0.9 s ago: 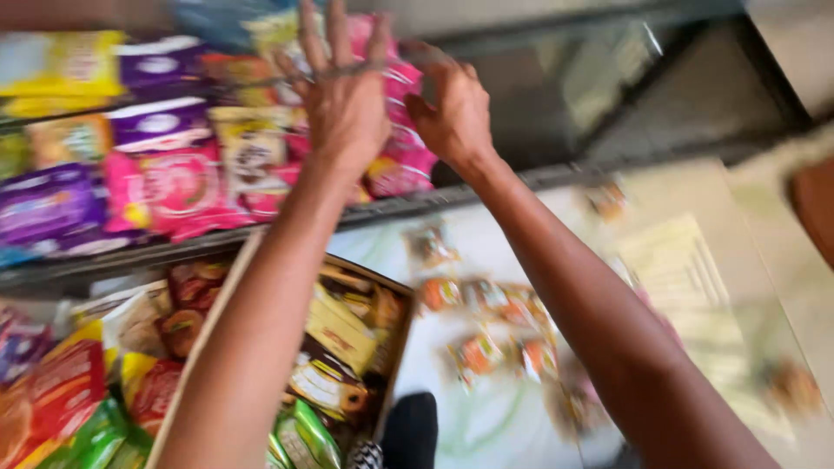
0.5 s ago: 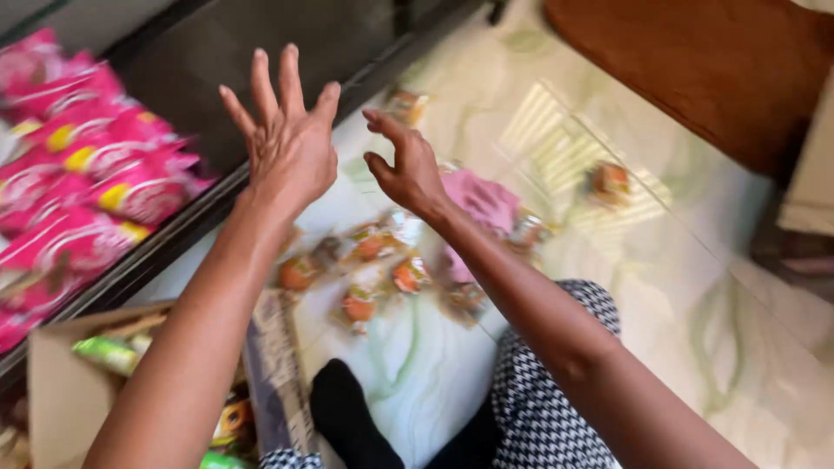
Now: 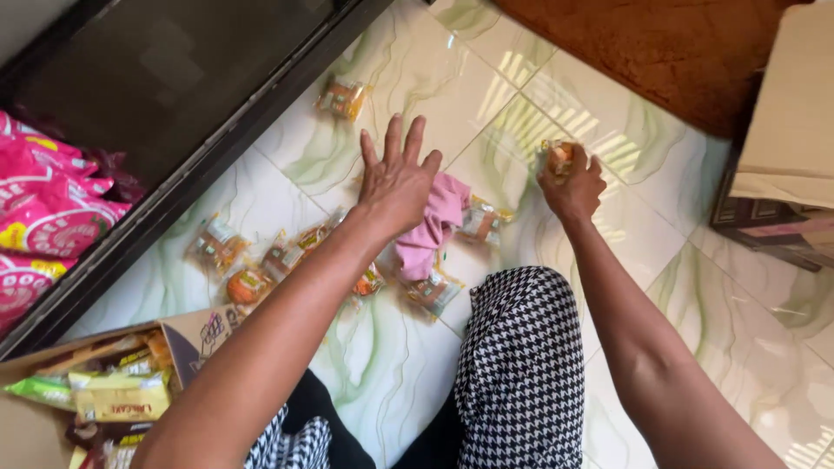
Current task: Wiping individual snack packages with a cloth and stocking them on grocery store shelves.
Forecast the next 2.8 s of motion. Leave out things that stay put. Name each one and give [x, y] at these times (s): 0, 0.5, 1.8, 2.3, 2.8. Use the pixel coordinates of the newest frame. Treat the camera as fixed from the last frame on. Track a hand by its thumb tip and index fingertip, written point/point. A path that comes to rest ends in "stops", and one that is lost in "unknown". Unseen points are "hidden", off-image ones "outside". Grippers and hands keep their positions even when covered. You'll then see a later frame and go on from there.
pink cloth: [434, 221] [434, 221] [389, 231] [431, 206] [416, 200]
small orange pastry in clear wrapper: [559, 159] [387, 183] [363, 247] [359, 247] [373, 234]
left hand: [407, 193]/[433, 153] [388, 179]/[381, 173] [383, 248]/[378, 229] [355, 240]/[335, 220] [380, 244]/[369, 219]
right hand: [540, 175]/[574, 142] [408, 201]/[404, 145] [394, 230]/[385, 214] [443, 198]/[425, 189] [426, 184]/[418, 171]

